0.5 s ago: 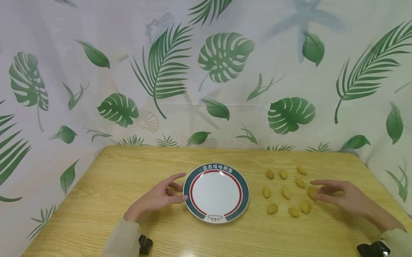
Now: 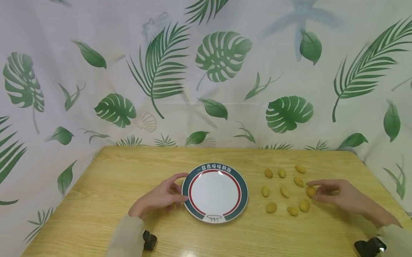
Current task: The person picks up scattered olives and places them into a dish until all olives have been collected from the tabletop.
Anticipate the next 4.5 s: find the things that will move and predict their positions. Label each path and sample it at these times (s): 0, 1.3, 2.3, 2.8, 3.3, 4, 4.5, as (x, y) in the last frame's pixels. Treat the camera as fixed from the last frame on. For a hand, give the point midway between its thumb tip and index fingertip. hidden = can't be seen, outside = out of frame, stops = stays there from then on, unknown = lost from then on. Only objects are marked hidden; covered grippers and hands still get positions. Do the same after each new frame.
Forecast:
yellow-green olive: (311, 192) (308, 190) (285, 187) (274, 184) (262, 184) (251, 185) (239, 187)
right hand: (308, 186) (304, 185) (285, 181) (274, 180) (263, 181) (252, 182) (242, 184)

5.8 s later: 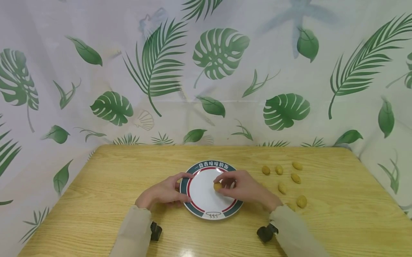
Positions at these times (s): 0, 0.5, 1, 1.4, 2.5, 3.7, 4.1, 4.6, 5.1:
yellow-green olive: (218, 186) (211, 186) (206, 185) (203, 187) (200, 186) stops
right hand: (221, 183) (216, 183) (211, 183) (208, 183) (205, 183) (222, 177) (228, 176) (238, 176) (248, 176)

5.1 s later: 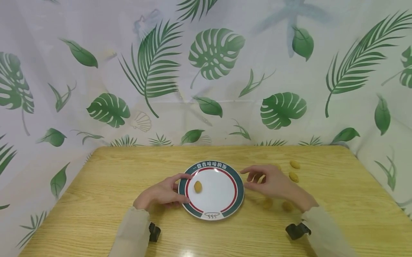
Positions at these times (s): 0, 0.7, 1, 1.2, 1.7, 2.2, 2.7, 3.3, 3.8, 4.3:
right hand: (246, 175) (260, 177) (265, 179) (270, 179) (279, 180) (288, 182) (296, 184) (300, 190) (296, 192) (295, 194)

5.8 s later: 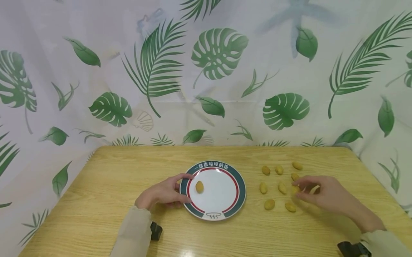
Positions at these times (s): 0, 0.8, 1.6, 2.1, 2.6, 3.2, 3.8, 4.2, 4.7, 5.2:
yellow-green olive: (295, 190) (281, 184) (266, 182) (258, 182) (251, 183) (239, 186) (229, 187) (224, 189) (220, 191) (215, 193)
right hand: (293, 185) (280, 180) (267, 178) (259, 178) (252, 179) (242, 182) (232, 184) (227, 185) (223, 187) (219, 189)

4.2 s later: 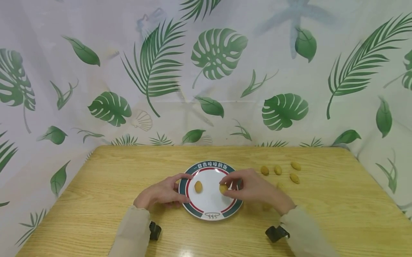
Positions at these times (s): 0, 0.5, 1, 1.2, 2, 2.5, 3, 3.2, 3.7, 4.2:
yellow-green olive: (223, 188) (219, 191) (214, 193) (213, 194) (208, 198) stops
right hand: (226, 185) (222, 187) (218, 189) (217, 189) (213, 194) (212, 195) (213, 195) (215, 195) (221, 191) (225, 189)

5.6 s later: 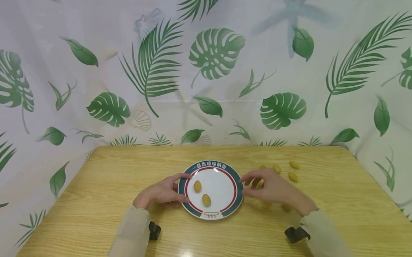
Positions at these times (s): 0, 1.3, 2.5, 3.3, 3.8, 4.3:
right hand: (245, 183) (265, 181) (278, 180) stops

